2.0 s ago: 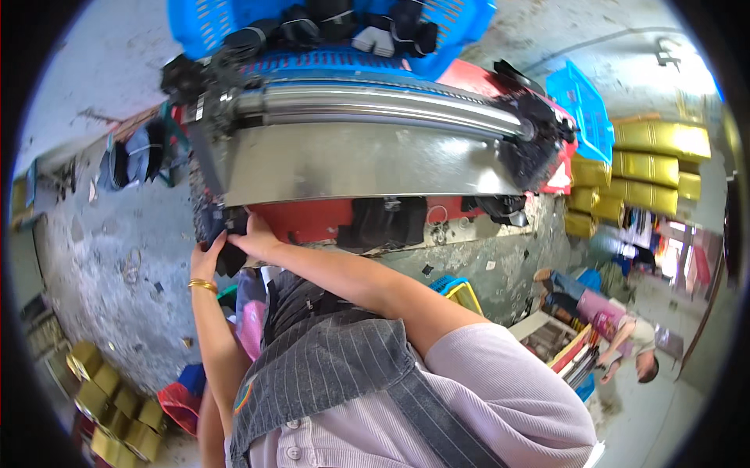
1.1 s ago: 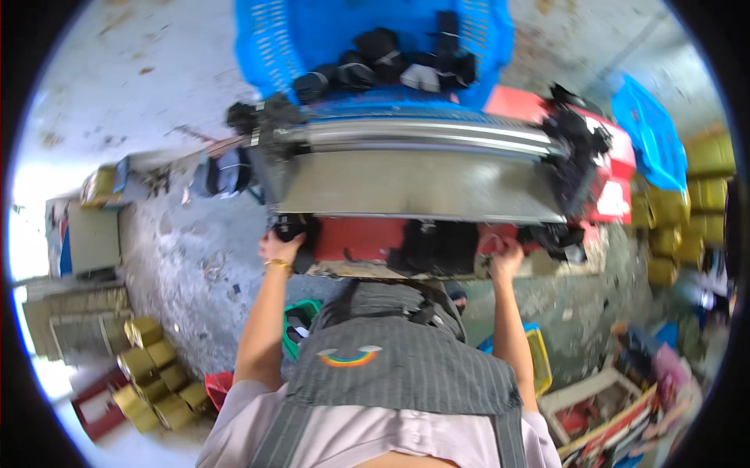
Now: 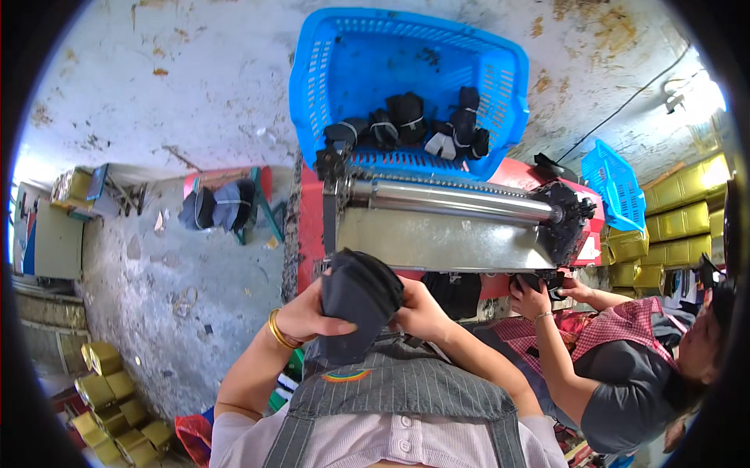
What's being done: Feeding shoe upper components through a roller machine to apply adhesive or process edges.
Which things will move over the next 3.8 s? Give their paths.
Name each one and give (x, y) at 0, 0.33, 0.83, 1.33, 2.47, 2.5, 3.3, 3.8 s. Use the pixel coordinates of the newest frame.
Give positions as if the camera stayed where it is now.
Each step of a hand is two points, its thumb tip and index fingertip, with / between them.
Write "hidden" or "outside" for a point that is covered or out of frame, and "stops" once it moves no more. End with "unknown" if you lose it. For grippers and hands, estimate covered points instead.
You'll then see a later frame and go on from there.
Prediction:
stack of black shoe upper pieces: (356, 302) (424, 271) (350, 99) (340, 112) stops
thin white rubber band: (472, 286) (480, 252) (356, 93) (344, 109) stops
stack of black shoe upper pieces: hidden hidden hidden hidden (454, 287) (453, 287) (471, 317) (472, 293)
left hand: (350, 337)/(367, 283) (416, 302)/(409, 239) (362, 97)/(355, 91) (333, 82)/(329, 71) (440, 316)/(432, 290) (439, 316)/(432, 290) (479, 317)/(486, 313) (354, 303)/(350, 306)
right hand: (378, 310)/(362, 283) (513, 310)/(491, 220) (443, 306)/(448, 290) (442, 333)/(446, 328) (445, 291)/(456, 288) (446, 292)/(458, 288) (456, 334)/(459, 318) (455, 306)/(465, 291)

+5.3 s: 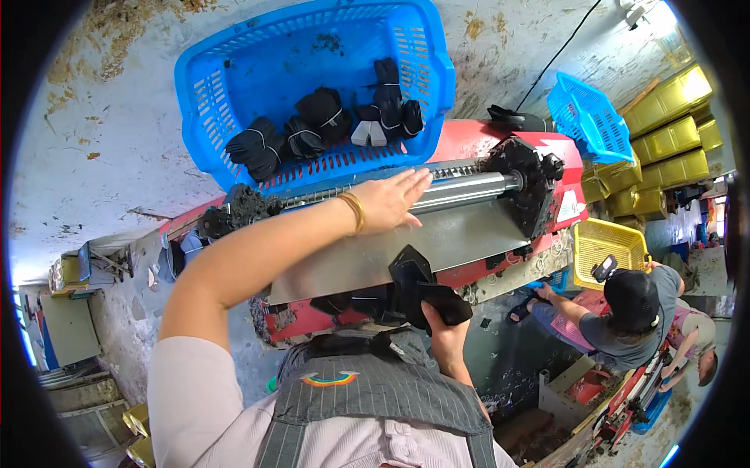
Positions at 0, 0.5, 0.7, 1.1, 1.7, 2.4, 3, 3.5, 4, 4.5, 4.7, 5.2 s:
stack of black shoe upper pieces: (427, 292) (402, 277) (417, 262) (412, 274) (397, 266) (390, 255) (393, 276) (411, 273) (418, 271) (416, 275) (399, 255) (412, 252)
left hand: (417, 225)/(427, 176) (380, 177)/(366, 177) (384, 190)/(363, 188) (359, 133)/(375, 125) (360, 141)/(367, 124) (377, 179)/(358, 177) (350, 130)/(374, 122) (374, 186)/(368, 176) (367, 174)/(369, 165) (371, 175)/(373, 164) (369, 154)/(386, 152) (363, 172)/(369, 173)
right hand: (423, 307)/(432, 292) (394, 291)/(397, 278) (399, 275)/(402, 265) (405, 278)/(412, 265) (401, 277)/(410, 258) (390, 260)/(392, 248) (410, 287)/(409, 272) (412, 286)/(413, 275) (412, 284)/(419, 276) (415, 289)/(419, 278) (403, 269)/(405, 261) (406, 268)/(409, 259)

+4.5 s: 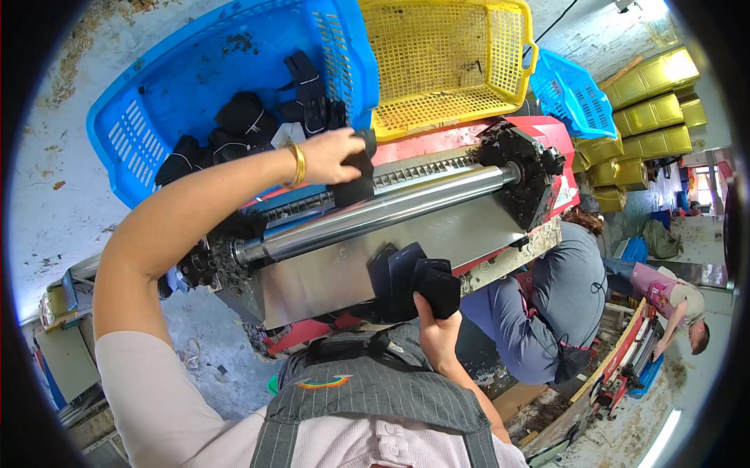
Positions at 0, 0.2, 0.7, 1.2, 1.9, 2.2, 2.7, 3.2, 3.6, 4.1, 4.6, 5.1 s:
stack of black shoe upper pieces: (417, 281) (397, 262) (410, 256) (407, 264) (350, 157) (106, 238) (278, 316) hidden hidden hidden hidden hidden
stack of black shoe upper pieces: hidden hidden hidden hidden (418, 285) (410, 280) (426, 271) (443, 314) (430, 283) (424, 260) (408, 266) (398, 256)
left hand: (360, 174)/(360, 161) (355, 151)/(374, 147) (350, 171)/(356, 170) (349, 184)/(352, 180) (337, 147)/(345, 129) (115, 259)/(62, 238) (302, 343)/(300, 329) (413, 333)/(417, 320) (387, 288)/(384, 262) (370, 169)/(363, 152) (337, 135)/(352, 125) (394, 180)/(377, 177)
right hand: (417, 295)/(421, 284) (404, 276)/(405, 268) (406, 274)/(408, 264) (396, 277)/(401, 269) (414, 294)/(438, 285) (400, 294)/(432, 284) (410, 286)/(419, 272) (432, 333)/(432, 316) (426, 303)/(430, 287) (421, 277)/(423, 265) (421, 288)/(424, 255) (405, 275)/(406, 258)

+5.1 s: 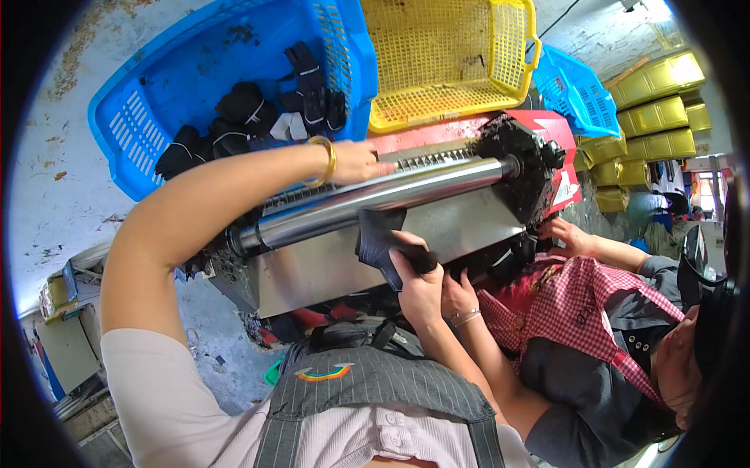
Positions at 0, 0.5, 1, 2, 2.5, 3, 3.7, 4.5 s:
stack of black shoe upper pieces: (389, 247) (399, 262) (410, 266) (395, 280) (389, 282) (391, 284) (363, 144) (155, 309)
left hand: (387, 171)/(370, 167) (350, 130)/(367, 124) (362, 138)/(368, 125) (352, 174)/(361, 162) (346, 174)/(351, 162) (339, 155)/(351, 149) (347, 165)/(357, 160) (176, 327)/(158, 326)
right hand: (396, 266)/(397, 249) (414, 270)/(413, 250) (419, 275)/(419, 264) (403, 292)/(403, 277) (398, 292)/(399, 283) (394, 291)/(401, 275) (364, 266)/(376, 260) (401, 279)/(408, 264)

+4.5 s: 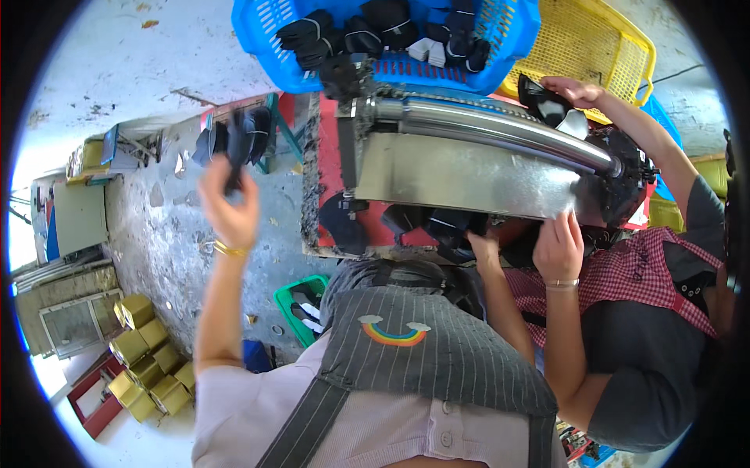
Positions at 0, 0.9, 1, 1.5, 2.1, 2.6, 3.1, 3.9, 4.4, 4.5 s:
stack of black shoe upper pieces: (471, 228) (502, 238) (500, 230) (492, 200) (471, 186) (470, 176) (472, 173) (476, 177) (465, 183) (464, 195)
left hand: (250, 176)/(233, 164) (490, 251)/(495, 235) (492, 237)/(494, 224) (472, 147)/(472, 141) (472, 67)/(485, 56) (480, 110)/(460, 102) (475, 78)/(487, 81) (472, 127)/(458, 121) (463, 109)/(461, 111) (463, 114)/(463, 111)
right hand: (466, 235)/(476, 224) (488, 265)/(493, 244) (484, 256)/(488, 237) (487, 211)/(494, 199) (476, 207)/(487, 185) (477, 199)/(480, 180) (480, 190)/(486, 172) (473, 197)/(480, 177) (469, 205)/(476, 182) (470, 211)/(474, 196)

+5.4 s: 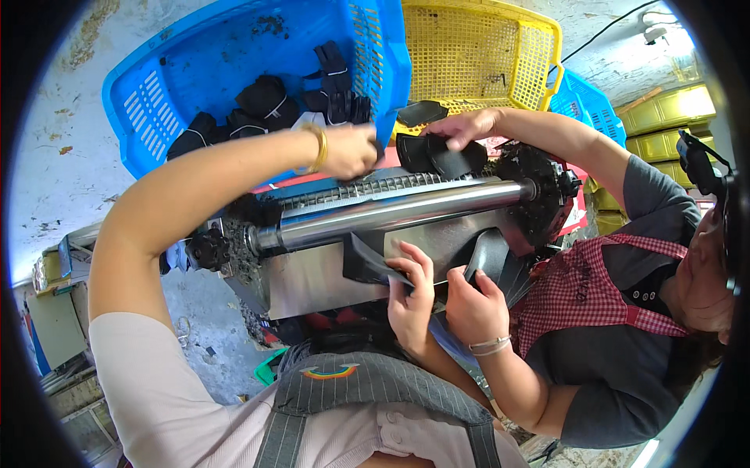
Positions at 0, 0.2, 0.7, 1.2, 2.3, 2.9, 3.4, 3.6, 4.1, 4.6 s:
stack of black shoe upper pieces: hidden hidden hidden hidden (286, 319) (308, 370) (339, 389) (339, 384) (384, 371) (388, 379)
stack of black shoe upper pieces: (373, 264) (404, 289) (407, 288) (368, 174) hidden hidden hidden hidden hidden hidden
left hand: (356, 168)/(364, 165) (374, 172)/(378, 161) (369, 163)/(373, 152) (351, 170)/(350, 155) (279, 332)/(271, 327) (306, 383)/(308, 361) (339, 402)/(341, 377) (335, 393)/(339, 371) (379, 387)/(387, 366) (385, 405)/(397, 370)
right hand: (396, 287)/(392, 267) (410, 297)/(413, 285) (396, 309)/(403, 293) (390, 316)/(394, 316) (290, 325)/(304, 304) (320, 390)/(319, 362) (417, 302)/(423, 299) (414, 308)/(419, 305) (406, 360)/(403, 350) (436, 355)/(431, 346)

